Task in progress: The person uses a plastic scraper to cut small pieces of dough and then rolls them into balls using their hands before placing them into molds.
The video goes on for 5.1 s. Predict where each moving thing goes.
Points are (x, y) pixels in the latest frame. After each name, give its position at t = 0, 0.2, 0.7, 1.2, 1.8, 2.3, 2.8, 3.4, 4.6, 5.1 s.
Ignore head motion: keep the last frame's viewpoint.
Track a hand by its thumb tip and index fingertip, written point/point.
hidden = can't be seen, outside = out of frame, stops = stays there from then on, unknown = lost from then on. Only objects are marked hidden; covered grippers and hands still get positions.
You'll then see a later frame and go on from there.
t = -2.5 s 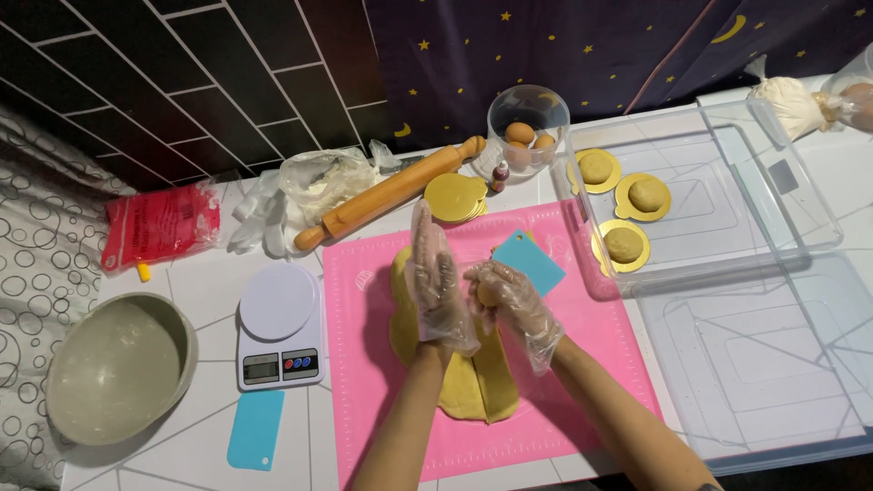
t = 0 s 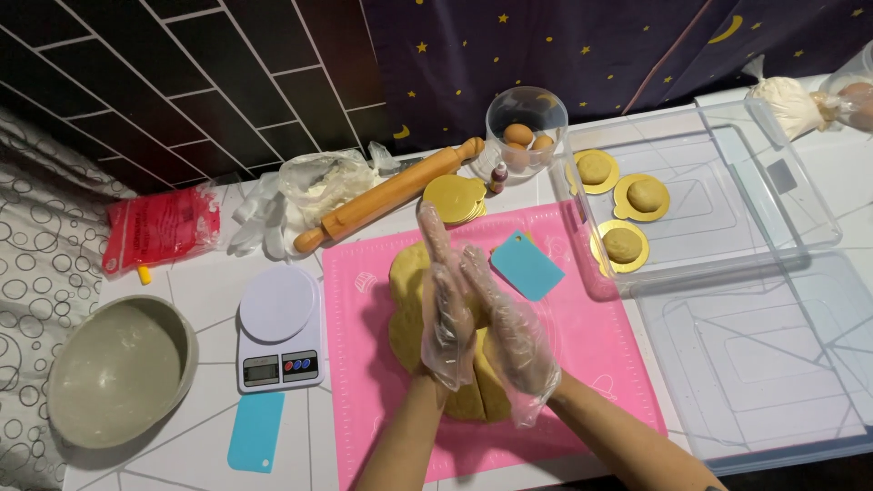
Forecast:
small yellow dough ball: (477, 308) (504, 302) (486, 304) (472, 309) (475, 305) (488, 299) (456, 292) (466, 274) (447, 276) (459, 281)
left hand: (449, 260)/(439, 229) (484, 294)/(474, 255) (498, 326)/(453, 282) (381, 281)/(420, 215) (442, 293)/(437, 232) (452, 310)/(445, 236) (426, 270)/(411, 227) (488, 284)/(458, 250) (472, 273)/(448, 255) (478, 282)/(462, 257)
right hand: (484, 272)/(443, 253) (497, 270)/(489, 221) (494, 262)/(453, 237) (474, 292)/(459, 255) (490, 269)/(451, 238) (506, 248)/(473, 213) (452, 315)/(445, 271) (436, 298)/(450, 251) (455, 288)/(458, 256) (456, 285)/(462, 269)

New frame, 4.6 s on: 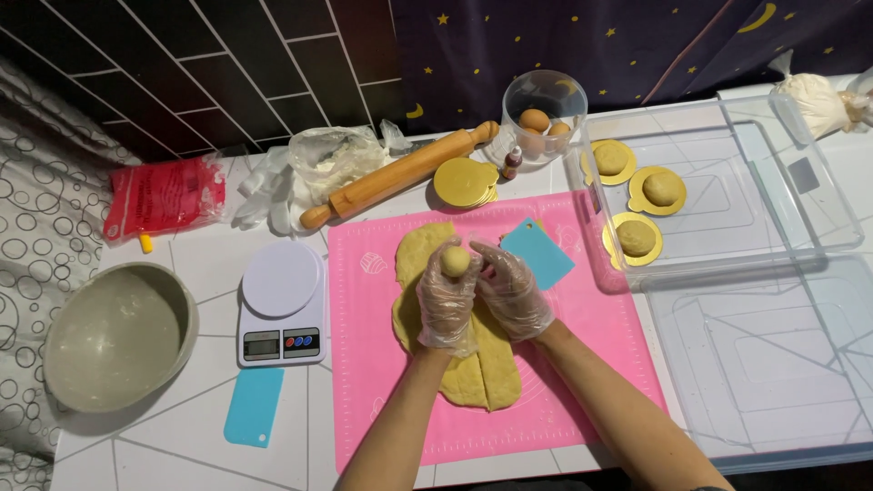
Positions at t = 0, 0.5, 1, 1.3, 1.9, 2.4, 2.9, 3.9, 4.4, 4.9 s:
small yellow dough ball: (454, 261) (467, 265) (472, 256) (473, 256) (485, 254) (470, 267) (468, 263) (478, 265) stops
left hand: (480, 258)/(457, 239) (486, 268)/(470, 241) (490, 274)/(462, 228) (495, 269)/(465, 231) (478, 275)/(471, 233) (491, 265)/(467, 232) (477, 264)/(462, 230) (469, 256)/(469, 243) (500, 272)/(470, 239) (506, 269)/(471, 234)
right hand: (462, 272)/(467, 240) (463, 269)/(471, 253) (478, 251)/(474, 241) (476, 250)/(466, 239) (457, 271)/(468, 239) (461, 281)/(472, 250) (467, 277)/(477, 247) (460, 278)/(477, 235) (454, 272)/(457, 252) (462, 272)/(476, 242)

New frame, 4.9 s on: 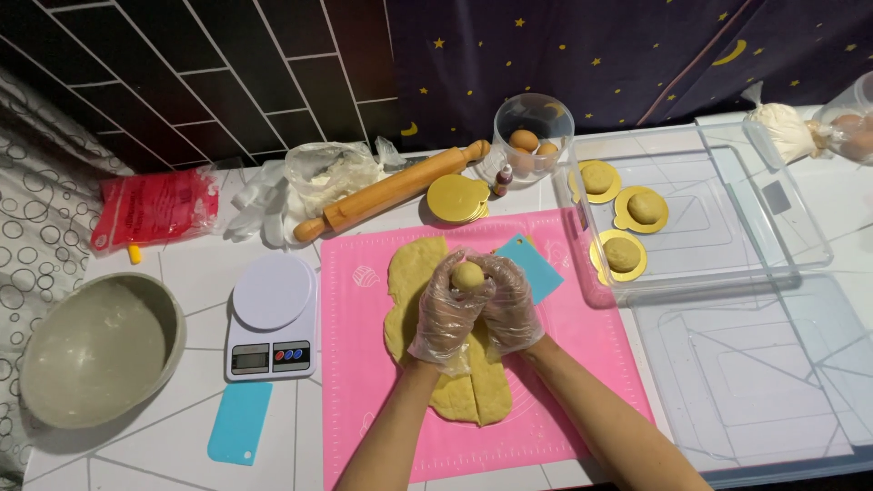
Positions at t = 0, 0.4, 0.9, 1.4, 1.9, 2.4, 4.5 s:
small yellow dough ball: (468, 277) (467, 277) (463, 277) (461, 278) (493, 292) (468, 298) (468, 310)
left hand: (497, 283)/(462, 249) (494, 282)/(463, 250) (491, 279)/(460, 251) (484, 282)/(461, 253) (511, 305)/(493, 254) (436, 278)/(434, 233) (416, 264)/(429, 223)
right hand: (454, 285)/(468, 256) (454, 279)/(467, 256) (446, 282)/(460, 255) (503, 266)/(485, 251) (524, 259)/(488, 223) (485, 277)/(463, 249) (476, 297)/(471, 258)

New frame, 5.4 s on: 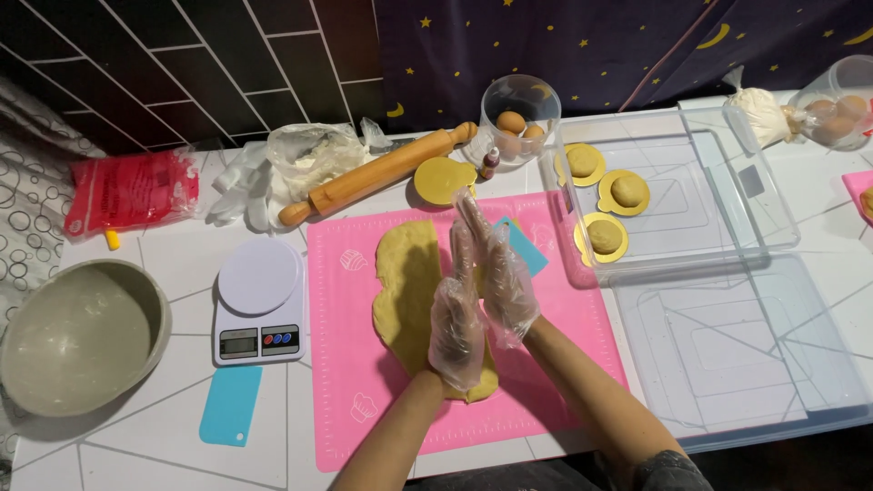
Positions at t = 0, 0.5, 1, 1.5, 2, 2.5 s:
small yellow dough ball: (479, 280) (468, 286) (454, 294) (473, 290) (484, 285) (471, 284)
left hand: (434, 277)/(454, 233) (469, 297)/(440, 252) (406, 265)/(416, 200) (419, 284)/(427, 206) (466, 309)/(444, 254) (451, 276)/(443, 225)
right hand: (501, 241)/(468, 200) (484, 260)/(461, 213) (476, 279)/(453, 222) (476, 263)/(463, 230) (481, 249)/(472, 203) (475, 276)/(472, 264)

